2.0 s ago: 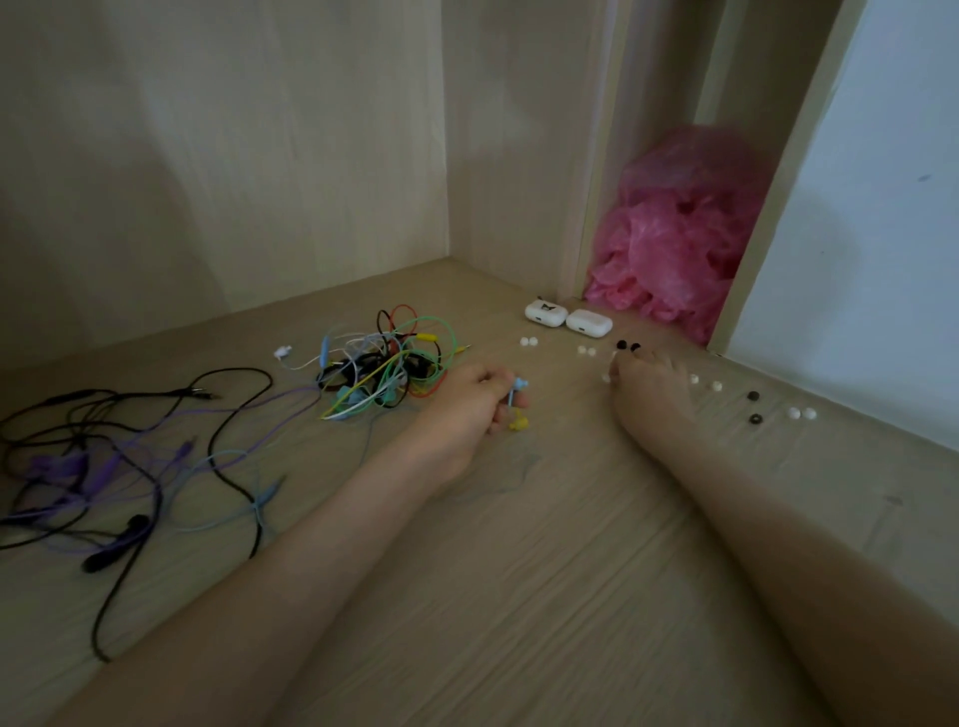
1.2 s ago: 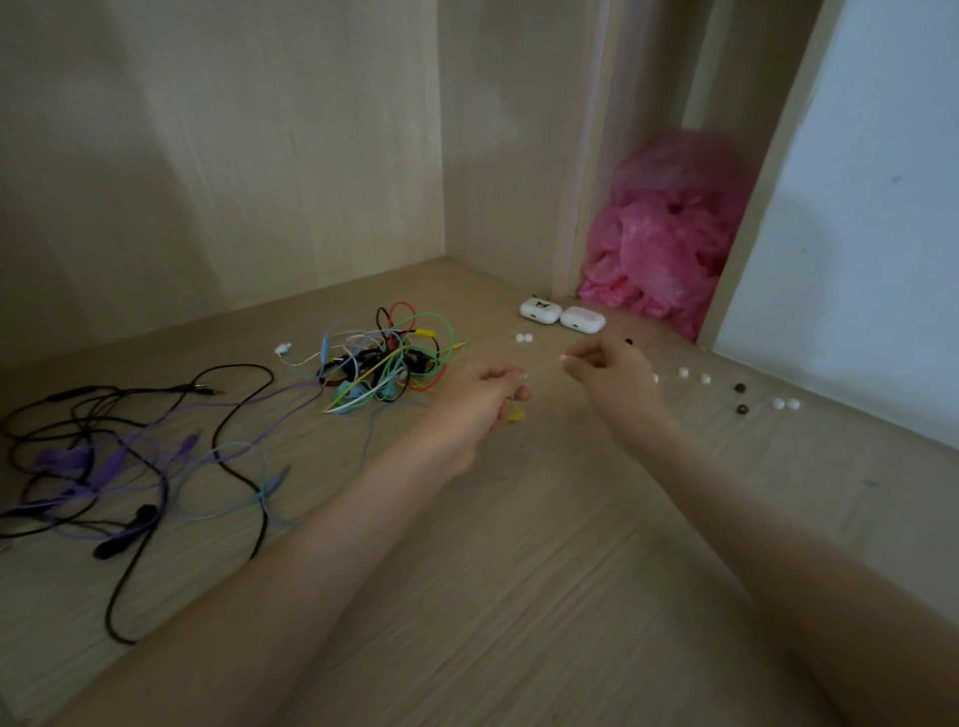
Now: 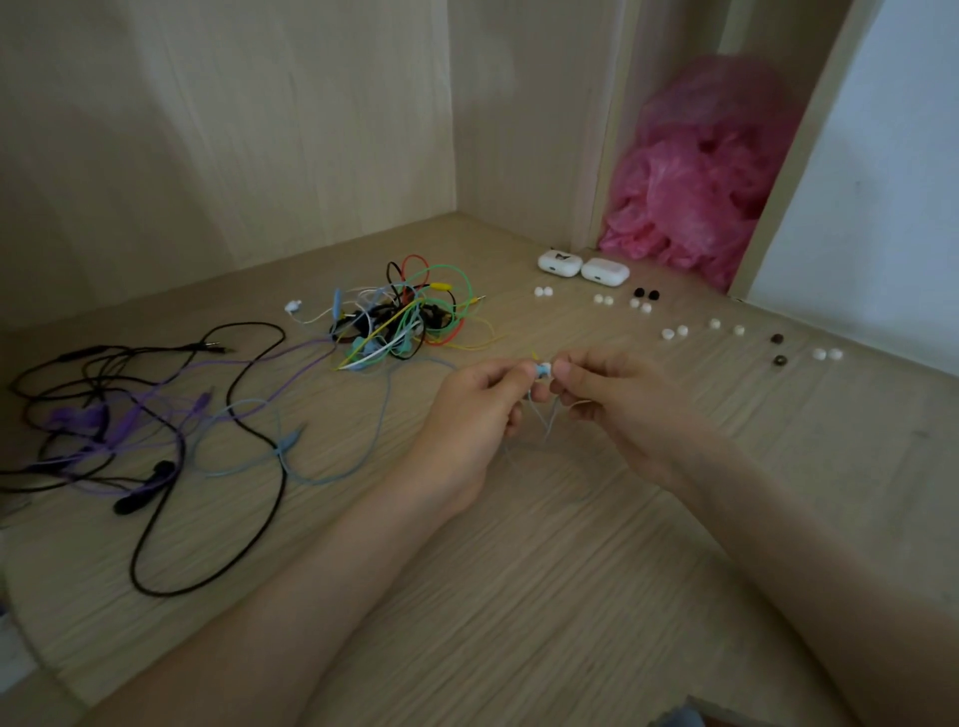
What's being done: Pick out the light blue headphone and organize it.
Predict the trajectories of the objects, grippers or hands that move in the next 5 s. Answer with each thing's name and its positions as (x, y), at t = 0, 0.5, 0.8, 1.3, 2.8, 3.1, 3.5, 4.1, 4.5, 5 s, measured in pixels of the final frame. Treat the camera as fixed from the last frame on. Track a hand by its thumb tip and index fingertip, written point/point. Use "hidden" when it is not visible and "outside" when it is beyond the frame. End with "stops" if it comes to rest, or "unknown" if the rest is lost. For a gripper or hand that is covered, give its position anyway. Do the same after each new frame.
light blue wired earphones: (542, 402) (541, 409) (538, 413) (533, 400) (538, 412) (536, 415) (532, 398) (446, 391) (440, 377) (498, 407)
left hand: (531, 365)/(553, 370) (535, 369)/(539, 384) (532, 370)/(538, 383) (526, 365)/(542, 372) (539, 364)/(539, 373) (538, 374)/(539, 378) (535, 363)/(542, 364) (460, 323)/(489, 333) (389, 343)/(396, 357) (431, 395)/(460, 377)
right hand: (546, 367)/(537, 376) (542, 373)/(544, 392) (537, 373)/(536, 383) (541, 365)/(538, 369) (542, 366)/(532, 368) (540, 368)/(535, 371) (559, 364)/(553, 332) (503, 429)/(506, 427) (535, 310)/(522, 317) (536, 332)/(539, 330)

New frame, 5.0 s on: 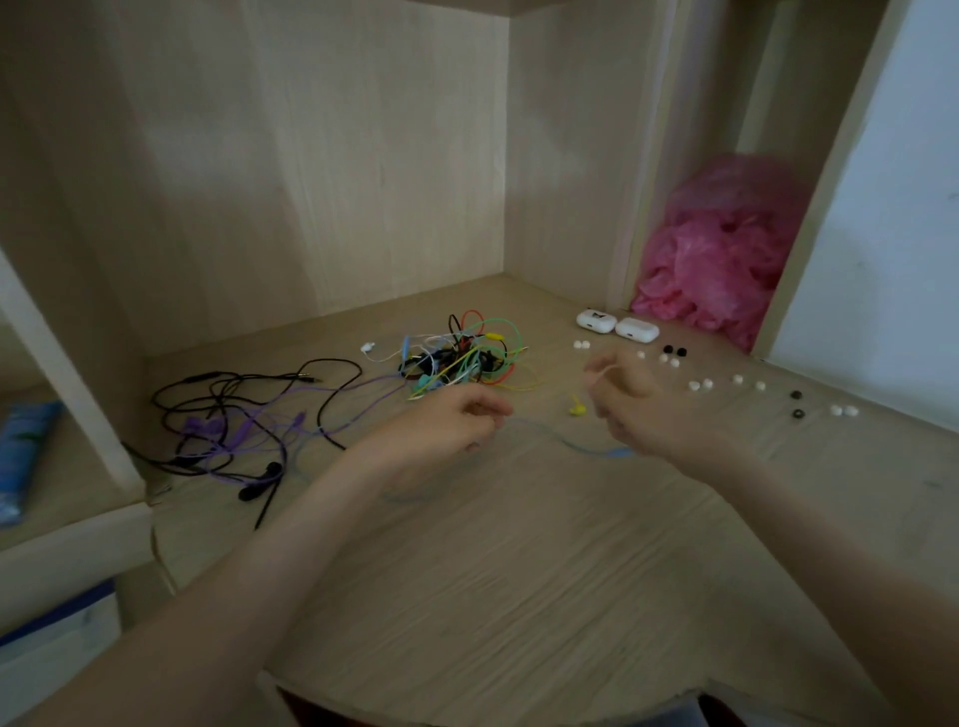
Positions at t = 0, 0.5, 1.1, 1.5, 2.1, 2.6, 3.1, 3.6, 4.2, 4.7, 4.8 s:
light blue wired earphones: (547, 433) (556, 463) (435, 338) (306, 314) (326, 310) (331, 248) (247, 404) (211, 420) stops
left hand: (491, 422)/(515, 408) (537, 491)/(507, 462) (394, 332)/(393, 346) (229, 294)/(254, 310) (362, 365)/(378, 328) (316, 313)/(297, 346) (204, 334)/(219, 348) (300, 380)/(312, 348) (367, 414)/(350, 418) (319, 389)/(309, 352) (384, 380)/(379, 336)
right hand: (580, 374)/(582, 373) (608, 456)/(619, 460) (494, 358)/(494, 346) (362, 344)/(364, 357) (356, 263)/(340, 257) (423, 151)/(403, 137) (337, 362)/(345, 322) (379, 428)/(367, 376) (426, 381)/(437, 392) (430, 341)/(431, 354) (428, 333)/(431, 349)

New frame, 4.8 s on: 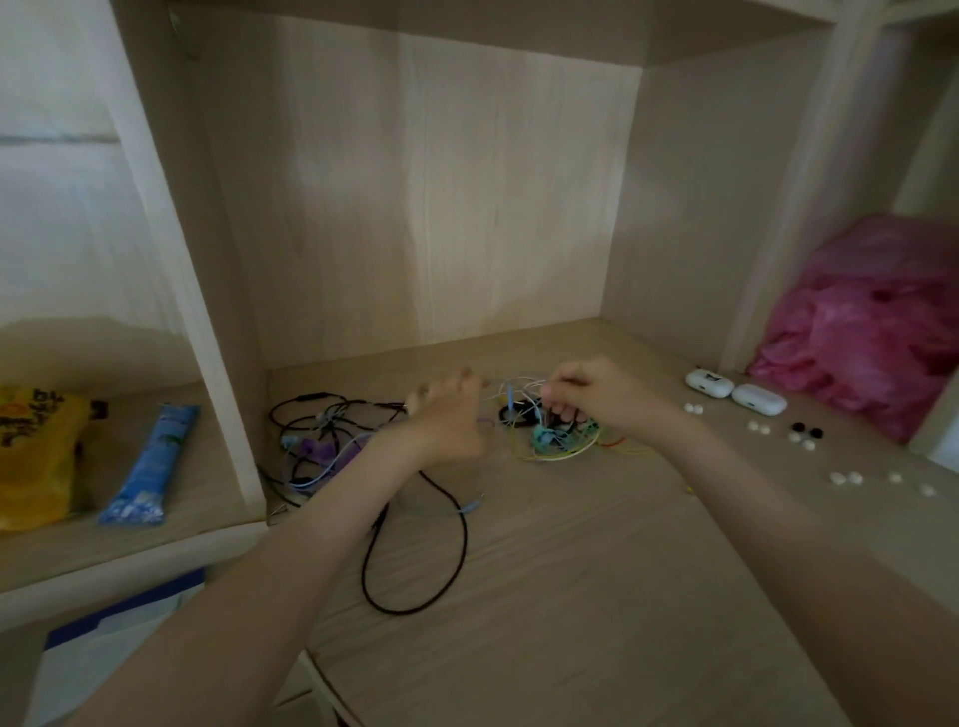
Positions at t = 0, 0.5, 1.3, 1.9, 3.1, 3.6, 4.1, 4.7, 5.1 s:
light blue wired earphones: (512, 399) (538, 410) (492, 306) (473, 282) (521, 306) (526, 300) (501, 347) (516, 307) (530, 305)
tangle of multicolored earphones: (557, 424) (560, 424) (571, 413) (566, 432) (567, 404) (565, 409) (573, 418) stops
left hand: (491, 427)/(487, 380) (539, 383)/(539, 406) (499, 211)/(520, 235) (482, 188)/(499, 214) (543, 269)/(559, 295) (556, 254)/(571, 282) (517, 323)/(522, 354) (522, 265)/(537, 292) (536, 261)/(552, 285)
right hand: (543, 386)/(545, 403) (545, 423)/(531, 398) (577, 354)/(579, 377) (492, 395)/(503, 419) (554, 343)/(550, 350) (557, 360)/(561, 364) (603, 332)/(595, 348) (636, 371)/(611, 369) (561, 358)/(545, 355)

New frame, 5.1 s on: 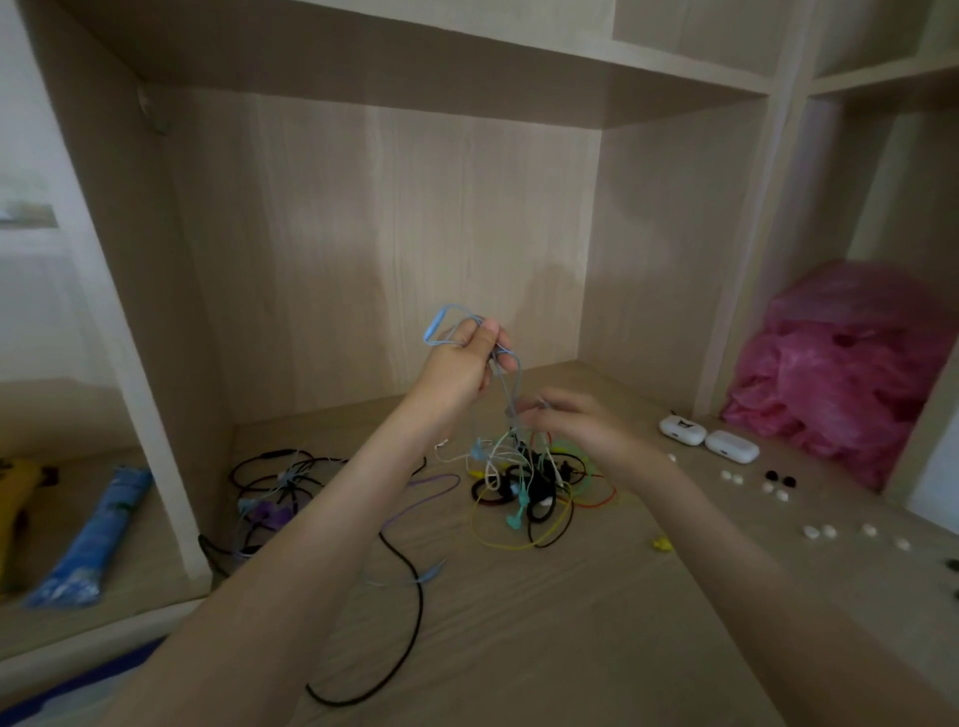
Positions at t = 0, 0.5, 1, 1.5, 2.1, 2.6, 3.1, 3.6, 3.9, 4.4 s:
light blue wired earphones: (491, 360) (472, 362) (457, 359) (447, 355) (482, 357) (497, 332) (584, 351) (572, 404) (554, 394) (609, 432)
tangle of multicolored earphones: (532, 483) (530, 483) (530, 490) (534, 484) (543, 488) (539, 489) (548, 498) (547, 494) (540, 488) (545, 505)
left hand: (490, 320)/(505, 344) (474, 325)/(490, 357) (437, 319)/(454, 349) (422, 318)/(446, 350) (463, 333)/(478, 345) (459, 306)/(475, 321) (558, 356)/(582, 373) (553, 399)/(562, 422) (512, 390)/(524, 403) (606, 396)/(630, 419)
right hand: (520, 415)/(505, 411) (548, 396)/(542, 409) (522, 411)/(522, 420) (521, 392)/(516, 391) (550, 379)/(543, 362) (614, 367)/(603, 397) (632, 376)/(614, 366) (638, 385)/(617, 385) (667, 388)/(637, 383) (631, 485)/(602, 438)

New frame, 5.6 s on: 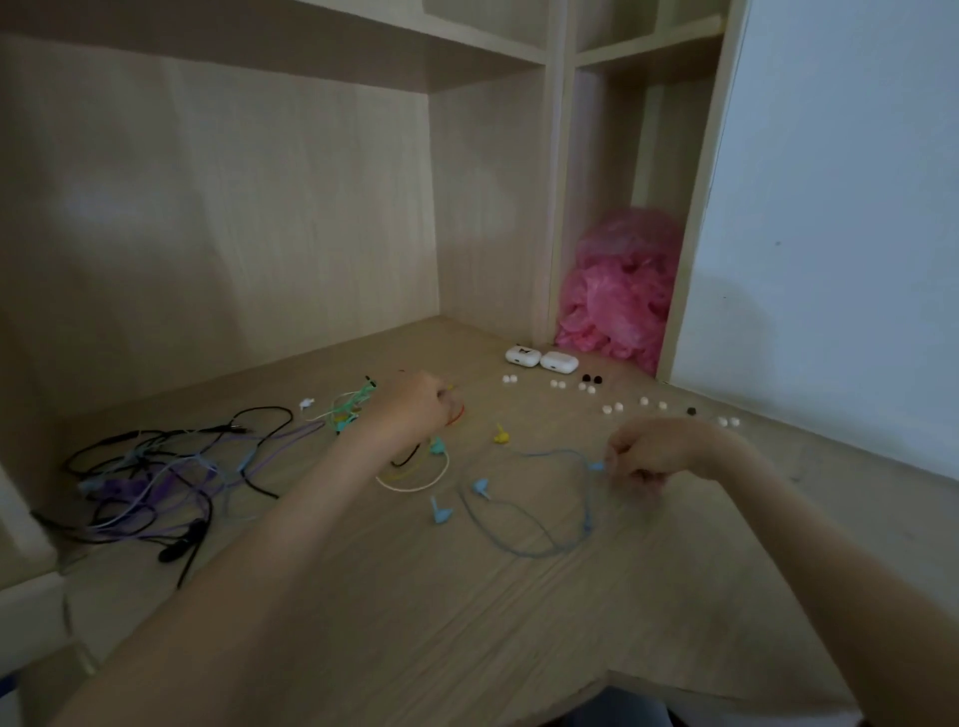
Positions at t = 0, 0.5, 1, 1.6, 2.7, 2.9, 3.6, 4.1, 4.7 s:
light blue wired earphones: (532, 502) (530, 519) (530, 513) (530, 487) (505, 463) (505, 464) (488, 485) (493, 487) (493, 479)
white silicone ear tip: (505, 379) (505, 379) (505, 379) hidden hidden (493, 392) (506, 460) (506, 446) (506, 441)
left hand: (450, 394)/(442, 418) (457, 485)/(456, 454) (454, 450)/(454, 453) (504, 354)/(503, 370) (479, 353)/(473, 361) (471, 391)/(471, 398) (485, 439)/(484, 451) (478, 445)/(485, 451) (485, 440)/(499, 438)
right hand: (613, 474)/(612, 481) (494, 438)/(479, 447) (480, 470)/(478, 463) (501, 370)/(499, 368) (496, 366)/(498, 369) (493, 387)/(492, 394) (508, 458)/(503, 458) (510, 441)/(500, 440) (503, 441)/(503, 440)

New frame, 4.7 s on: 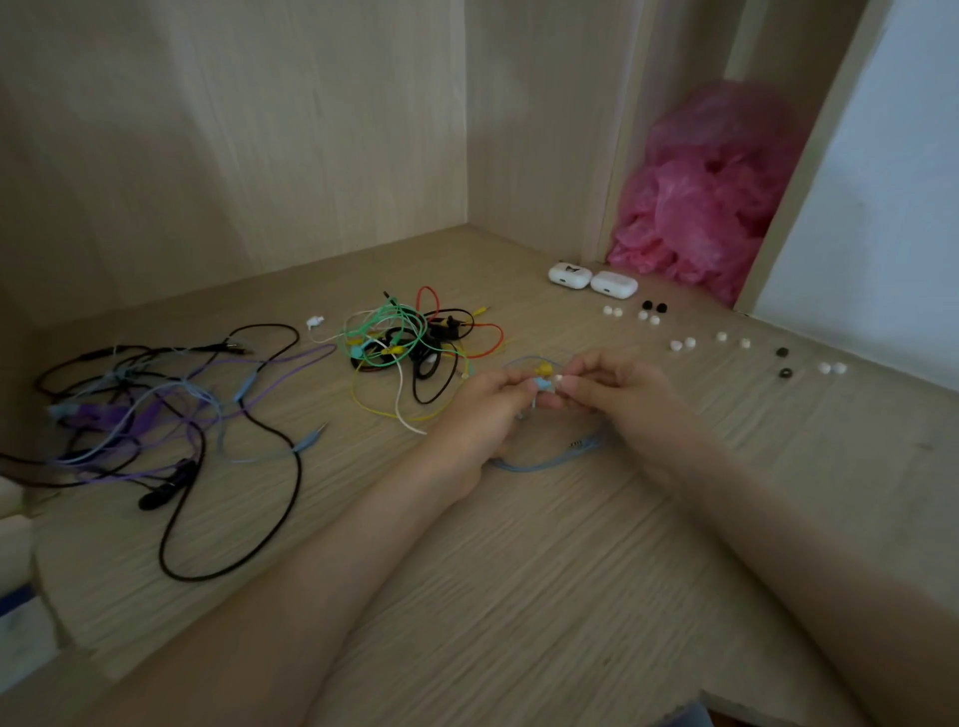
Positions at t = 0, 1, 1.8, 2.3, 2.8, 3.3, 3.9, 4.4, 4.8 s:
white silicone ear tip: (557, 381) (548, 390) (531, 376) (539, 372) (530, 379) (531, 390) (539, 392) (545, 394) (551, 395)
white silicone ear tip: (569, 313) (569, 313) (569, 313) hidden hidden hidden hidden (562, 372) (553, 370)
left hand: (534, 379)/(554, 378) (529, 381)/(552, 407) (517, 374)/(530, 381) (524, 379)/(532, 375) (518, 383)/(542, 374) (520, 392)/(535, 398) (525, 387)/(548, 388) (519, 375)/(520, 365) (535, 376)/(544, 372)
right hand: (556, 381)/(556, 380) (549, 382)/(538, 397) (575, 377)/(557, 361) (548, 401)/(555, 393) (553, 366)/(543, 369) (531, 389)/(527, 381) (539, 388)/(528, 387) (559, 370)/(568, 374) (557, 370)/(550, 367)

